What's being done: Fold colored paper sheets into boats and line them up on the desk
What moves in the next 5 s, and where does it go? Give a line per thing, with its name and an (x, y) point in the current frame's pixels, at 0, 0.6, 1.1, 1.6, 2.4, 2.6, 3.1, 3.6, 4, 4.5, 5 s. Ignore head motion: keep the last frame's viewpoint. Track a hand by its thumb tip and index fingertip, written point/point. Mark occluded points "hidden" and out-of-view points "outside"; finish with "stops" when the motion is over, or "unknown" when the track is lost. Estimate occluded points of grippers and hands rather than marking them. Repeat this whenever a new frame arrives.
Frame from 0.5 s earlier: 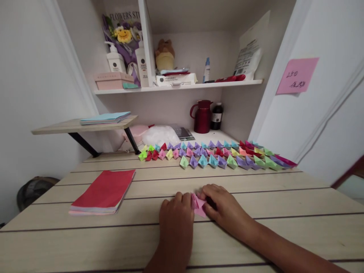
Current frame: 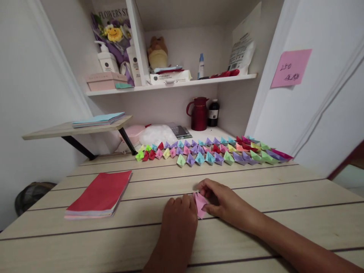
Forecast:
pink folded paper sheet: (201, 205) (200, 206) (201, 203) (204, 191) (199, 196) (197, 196) (199, 203) (202, 198) (195, 189) (197, 194) (197, 199)
left hand: (185, 207)/(192, 202) (188, 209)/(193, 202) (192, 204)/(195, 201) (184, 189)/(187, 181) (189, 200)/(195, 195) (184, 199)/(195, 195) (189, 199)/(197, 197) (195, 197)/(202, 195) (188, 189)/(189, 204) (196, 194)/(198, 205) (197, 199)/(196, 204)
right hand: (208, 207)/(201, 196) (210, 206)/(206, 206) (204, 196)/(209, 203) (205, 194)/(203, 184) (212, 194)/(206, 196) (210, 197)/(203, 200) (199, 195)/(200, 199) (202, 196)/(203, 198) (207, 178)/(205, 194) (199, 191)/(204, 201) (196, 196)/(210, 203)

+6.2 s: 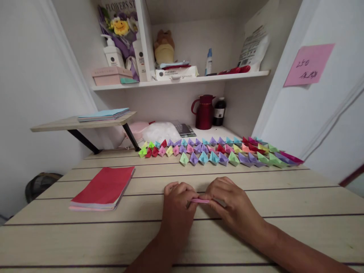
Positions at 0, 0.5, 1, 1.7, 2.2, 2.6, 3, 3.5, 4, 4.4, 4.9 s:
pink folded paper sheet: (200, 201) (195, 207) (195, 210) (197, 214) (192, 215) (192, 212) (193, 214) stops
left hand: (197, 198)/(205, 203) (184, 204)/(197, 195) (187, 204)/(192, 206) (190, 209)/(197, 211) (195, 235)/(197, 209) (190, 220)/(197, 214) (187, 216)/(196, 210) (191, 222)/(196, 208) (188, 208)/(196, 209) (188, 209)/(190, 210) (185, 210)/(187, 209)
right hand: (204, 198)/(204, 205) (199, 215)/(198, 218) (211, 225)/(202, 226) (207, 217)/(194, 203) (202, 219)/(195, 209) (204, 212)/(196, 211) (203, 218)/(196, 211) (202, 224)/(196, 210) (200, 213)/(196, 210) (199, 201)/(197, 205) (198, 205)/(199, 205)

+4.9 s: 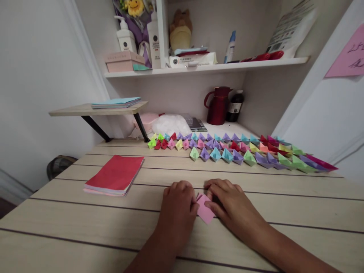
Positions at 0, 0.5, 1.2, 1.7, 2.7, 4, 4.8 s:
pink folded paper sheet: (205, 208) (205, 208) (208, 212) (210, 209) (216, 206) stops
left hand: (194, 204)/(196, 204) (195, 205)/(198, 201) (199, 208)/(207, 206) (199, 207)/(206, 208) (206, 217)/(217, 199) (207, 196)/(205, 187) (205, 208)/(203, 194)
right hand: (208, 201)/(209, 202) (209, 205)/(209, 205) (211, 203)/(213, 209) (211, 195)/(213, 198) (222, 193)/(214, 184) (222, 202)/(224, 213) (214, 203)/(214, 203)

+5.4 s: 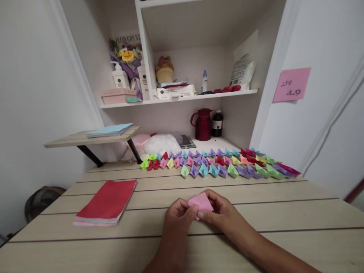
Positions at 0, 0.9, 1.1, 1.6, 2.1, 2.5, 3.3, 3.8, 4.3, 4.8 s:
pink folded paper sheet: (201, 203) (204, 206) (202, 206) (201, 214) (200, 214) (202, 213) (199, 212) stops
left hand: (198, 205)/(191, 212) (199, 208)/(198, 215) (198, 208)/(198, 215) (193, 225)/(198, 207) (194, 223)/(201, 221) (197, 213)/(197, 218) (195, 211)/(190, 212) (195, 213)/(200, 206) (192, 226)/(200, 214) (188, 232)/(200, 216)
right hand: (198, 216)/(202, 209) (199, 216)/(205, 217) (200, 212)/(208, 217) (205, 212)/(204, 218) (207, 219)/(205, 220) (204, 210)/(207, 217) (203, 209)/(209, 210) (209, 213)/(197, 210) (214, 216)/(198, 211) (213, 221)/(200, 218)

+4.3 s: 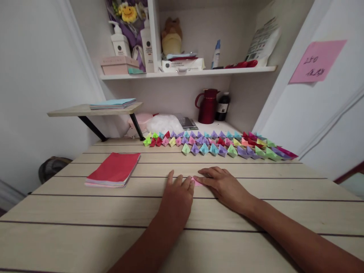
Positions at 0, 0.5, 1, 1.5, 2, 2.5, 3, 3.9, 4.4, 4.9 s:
pink folded paper sheet: (196, 182) (196, 182) (198, 183) (194, 186) (197, 174) (201, 170) (202, 168) (208, 169) (207, 173) (211, 177)
left hand: (189, 192)/(197, 184) (185, 196)/(197, 185) (182, 196)/(197, 184) (177, 174)/(187, 173) (183, 162)/(187, 161) (197, 168)/(198, 172) (203, 171)/(202, 172) (203, 169)/(204, 180) (204, 171)/(208, 174) (206, 170)/(213, 175)
right hand: (209, 185)/(195, 181) (209, 188)/(197, 186) (215, 178)/(206, 183) (196, 190)/(194, 186) (200, 172)/(199, 178) (204, 166)/(204, 176) (207, 165)/(210, 175) (213, 168)/(205, 172) (208, 175)/(203, 166) (210, 173)/(211, 180)

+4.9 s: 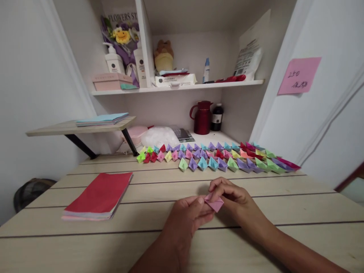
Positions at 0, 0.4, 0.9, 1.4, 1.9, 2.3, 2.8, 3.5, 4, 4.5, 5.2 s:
pink folded paper sheet: (214, 202) (209, 203) (200, 193) (202, 198) (200, 192) (201, 190) (205, 199) (214, 210) (204, 208) (205, 200) (204, 202)
left hand: (206, 195)/(215, 199) (210, 198)/(210, 200) (199, 190)/(199, 192) (201, 194)/(201, 196) (199, 189)/(201, 187) (200, 194)/(201, 194) (202, 202)/(205, 204) (206, 198)/(213, 204) (199, 198)/(207, 206) (201, 200)/(205, 197) (203, 199)/(203, 204)
right hand: (211, 196)/(213, 206) (207, 198)/(204, 197) (220, 183)/(205, 202) (206, 200)/(207, 205) (205, 194)/(205, 202) (205, 193)/(207, 202) (207, 197)/(208, 203) (212, 209)/(203, 209) (206, 208)/(207, 209) (208, 198)/(208, 205) (206, 201)/(204, 205)

